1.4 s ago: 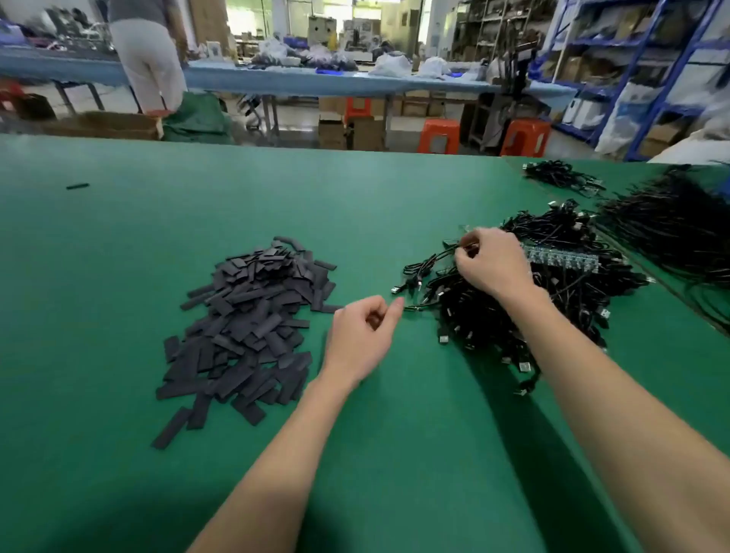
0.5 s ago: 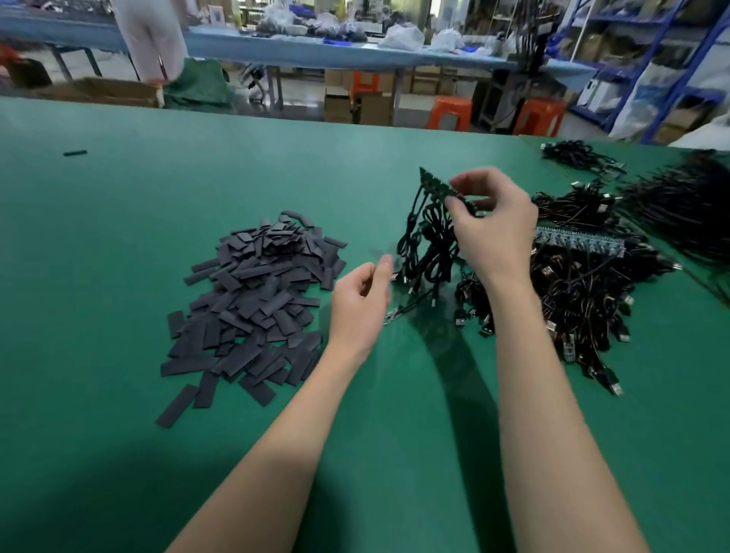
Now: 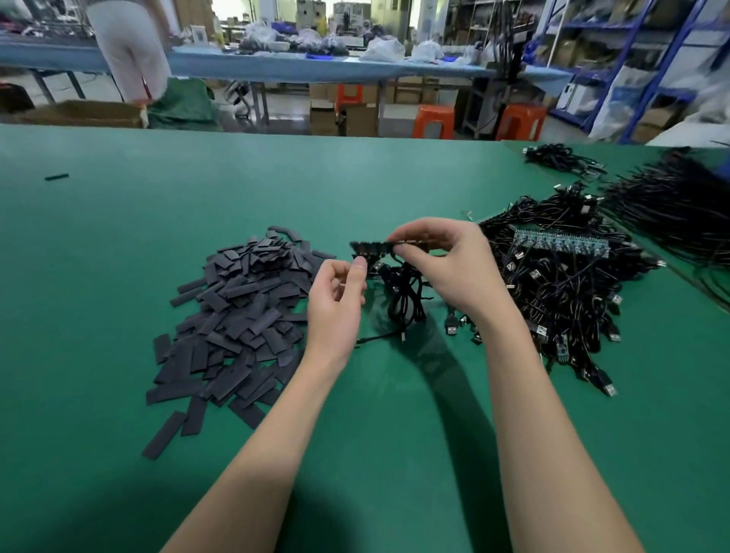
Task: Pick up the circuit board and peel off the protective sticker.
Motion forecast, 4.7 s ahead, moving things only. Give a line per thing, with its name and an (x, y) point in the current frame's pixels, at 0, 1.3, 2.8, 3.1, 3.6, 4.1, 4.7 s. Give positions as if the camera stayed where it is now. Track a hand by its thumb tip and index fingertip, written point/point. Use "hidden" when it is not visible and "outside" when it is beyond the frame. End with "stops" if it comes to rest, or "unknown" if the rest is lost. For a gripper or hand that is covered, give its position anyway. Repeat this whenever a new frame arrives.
circuit board strip with black USB cables: (399, 279) (352, 341) (377, 404) stops
black USB cable with small circuit board: hidden hidden (377, 306) (363, 330) (363, 326) (362, 323) (356, 323)
flat black sleeve: hidden hidden hidden hidden (302, 260) (406, 253) (399, 263)
left hand: (358, 260)/(357, 281) (364, 268)/(368, 259) (378, 265)/(376, 271) (367, 283)/(367, 288) (361, 297)/(369, 285) (368, 287)/(366, 287) (363, 285)/(364, 288)
right hand: (399, 247)/(392, 241) (366, 260)/(364, 258) (388, 248)/(389, 245) (338, 247)/(331, 248) (306, 260)/(292, 256) (415, 247)/(408, 249) (402, 261)/(398, 256)

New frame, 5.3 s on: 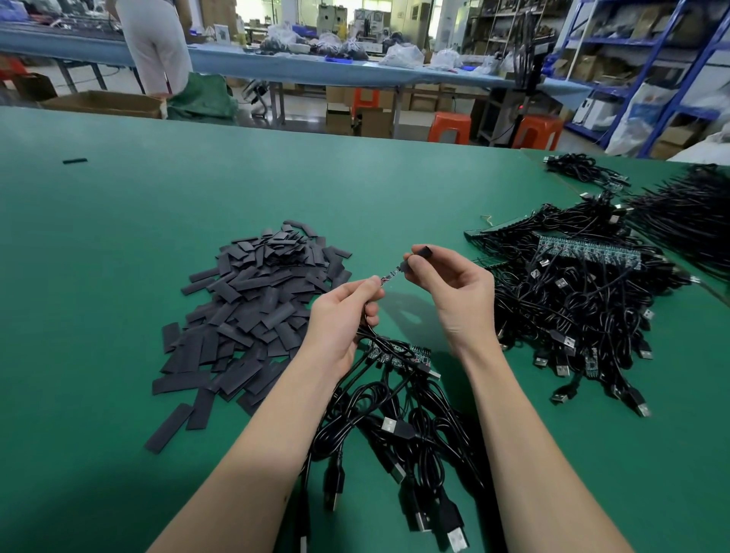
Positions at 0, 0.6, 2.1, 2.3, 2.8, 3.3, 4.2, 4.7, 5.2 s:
black USB cable with small circuit board: (367, 324) (367, 324) (368, 329) (369, 329) (372, 330) (375, 334) (380, 327) (381, 332) (382, 336)
flat black sleeve: (416, 259) (419, 257) (426, 274) (426, 268) (426, 271) (427, 269) (424, 266) (421, 271) (417, 276)
left hand: (378, 283)/(378, 287) (380, 281)/(381, 286) (390, 280)/(391, 285) (394, 277)/(395, 285) (397, 288)/(401, 277) (413, 291)/(409, 281) (408, 286)/(405, 280) (403, 288)/(401, 283) (401, 295)/(399, 295)
right hand: (413, 263)/(414, 254) (407, 269)/(410, 257) (416, 286)/(412, 271) (417, 278)/(413, 268) (425, 275)/(421, 267) (426, 271)/(419, 267) (421, 266)/(417, 266) (414, 273)/(405, 273) (412, 279)/(402, 280)

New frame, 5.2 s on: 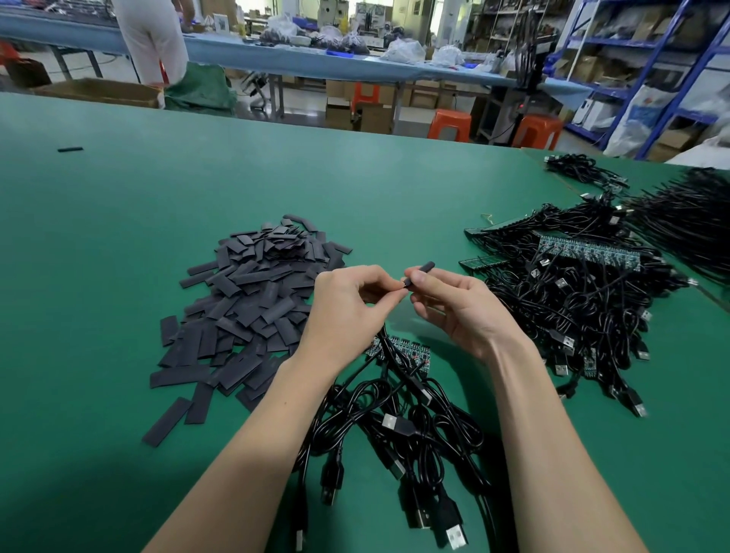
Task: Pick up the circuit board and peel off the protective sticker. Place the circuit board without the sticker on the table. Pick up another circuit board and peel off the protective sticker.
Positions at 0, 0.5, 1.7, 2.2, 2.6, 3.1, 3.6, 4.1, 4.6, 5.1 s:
circuit board strip with black USB cables: (392, 405) (392, 405) (392, 405) (392, 405) (392, 405) (392, 405) (392, 405) (396, 408) (396, 410) (387, 378)
black USB cable with small circuit board: (383, 333) (381, 327) (384, 319) (399, 299) (414, 262) (368, 181) (363, 193) (356, 206) stops
flat black sleeve: (420, 274) (406, 265) (405, 261) (434, 248) (455, 240) (387, 205) (359, 191) stops
left hand: (402, 292)/(401, 292) (396, 285)/(396, 283) (396, 280)/(395, 282) (420, 295)/(386, 264) (433, 286)/(407, 271) (364, 198)/(356, 181) (390, 230)/(382, 220) (408, 298)/(400, 312) (404, 279)/(389, 315) (404, 303)/(399, 299)
right hand: (415, 276)/(404, 277) (402, 262)/(406, 245) (401, 261)/(406, 248) (427, 246)/(439, 233) (464, 237)/(461, 237) (409, 277)/(409, 277) (409, 287)/(410, 294) (410, 336)/(423, 336) (394, 355)/(418, 344) (408, 308)/(405, 303)

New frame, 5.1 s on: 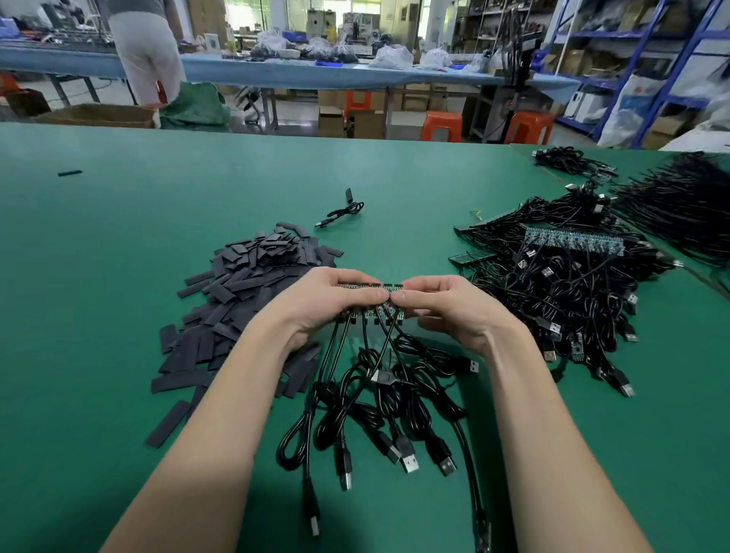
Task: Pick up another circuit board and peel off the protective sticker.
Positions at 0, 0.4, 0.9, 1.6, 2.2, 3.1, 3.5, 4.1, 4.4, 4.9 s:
circuit board strip with black USB cables: (376, 371) (371, 371) (372, 373) (384, 379) (393, 382) stops
black USB cable with small circuit board: hidden hidden (414, 338) (403, 327) (394, 302) (401, 308) (380, 313) (392, 315) (387, 316) (386, 318)
flat black sleeve: hidden hidden hidden hidden hidden hidden (306, 275) (422, 260) (428, 262) (420, 264)
left hand: (391, 298)/(386, 296) (387, 296)/(399, 292) (391, 292)/(398, 287) (383, 284)/(400, 293) (386, 285)/(399, 282) (399, 296)/(400, 289) (387, 303)/(392, 298) (397, 297)/(401, 287) (393, 300)/(400, 290) (391, 303)/(399, 293)
right hand: (393, 303)/(392, 299) (396, 294)/(389, 292) (439, 287)/(438, 280) (396, 253)/(406, 249) (419, 216)/(427, 214) (330, 253)/(332, 253) (302, 270)/(303, 258) (421, 264)/(426, 254) (429, 267)/(430, 254) (420, 271)/(418, 257)

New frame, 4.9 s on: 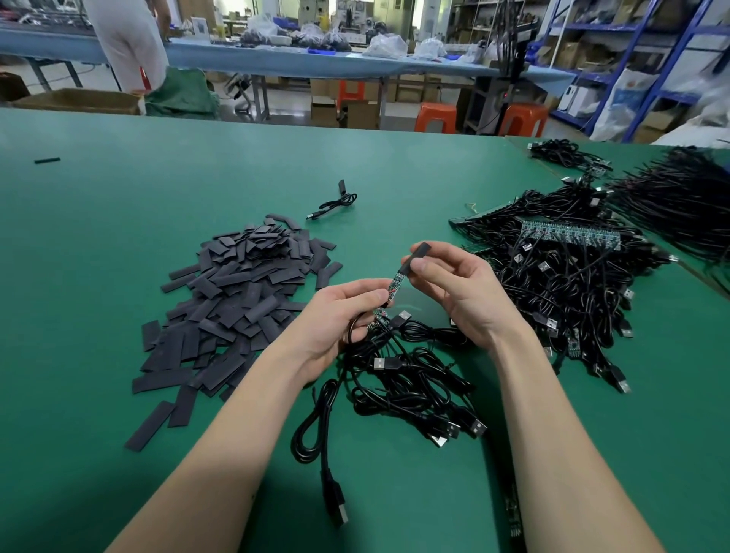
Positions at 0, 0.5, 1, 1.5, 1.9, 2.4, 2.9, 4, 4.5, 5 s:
black USB cable with small circuit board: (380, 314) (382, 316) (385, 320) (379, 317) (369, 301) (365, 302) stops
flat black sleeve: (415, 258) (421, 267) (423, 278) (413, 280) (421, 266) (421, 266) (417, 267) (410, 267) (401, 260) (397, 257)
left hand: (385, 298)/(394, 288) (395, 307)/(403, 298) (392, 310)/(405, 300) (396, 297)/(389, 287) (394, 293)/(389, 293) (396, 295)/(392, 296) (391, 291)/(391, 284) (397, 287)/(388, 276) (392, 285)/(383, 280) (388, 281)/(380, 280)
right hand: (416, 265)/(413, 250) (419, 277)/(418, 260) (425, 288)/(422, 270) (412, 288)/(410, 276) (420, 271)/(426, 267) (419, 272)/(421, 267) (415, 274)/(407, 263) (408, 275)/(399, 265) (404, 260)/(399, 240) (393, 263)/(391, 235)

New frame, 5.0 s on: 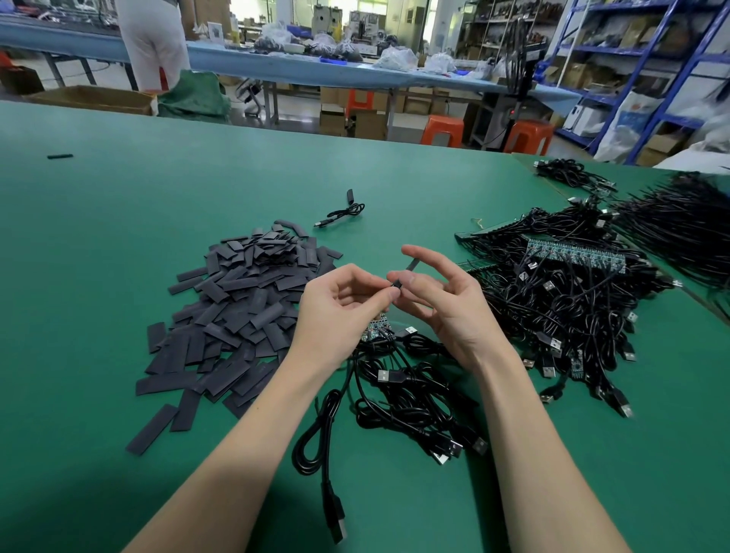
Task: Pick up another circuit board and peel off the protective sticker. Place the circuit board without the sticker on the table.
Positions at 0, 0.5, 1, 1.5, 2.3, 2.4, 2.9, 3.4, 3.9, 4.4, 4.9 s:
black USB cable with small circuit board: (371, 311) (370, 311) (369, 310) (375, 300) (314, 217) stops
flat black sleeve: (406, 271) (406, 271) (404, 269) (428, 258) hidden hidden hidden hidden hidden hidden hidden
left hand: (395, 295)/(388, 293) (395, 296)/(389, 294) (392, 293)/(385, 288) (388, 285)/(386, 282) (374, 193)/(372, 192) (374, 220)/(372, 220) (363, 268)/(357, 267) (373, 328)/(370, 312) (385, 298)/(361, 281) (391, 310)/(386, 298) (385, 308)/(388, 291)
right hand: (403, 278)/(401, 249) (404, 274)/(406, 246) (400, 270)/(399, 247) (425, 255)/(432, 244) (433, 259)/(429, 262) (430, 259)/(426, 262) (416, 263)/(414, 266) (398, 310)/(394, 313) (374, 304)/(377, 309) (385, 316)/(398, 312) (388, 315)/(392, 305)

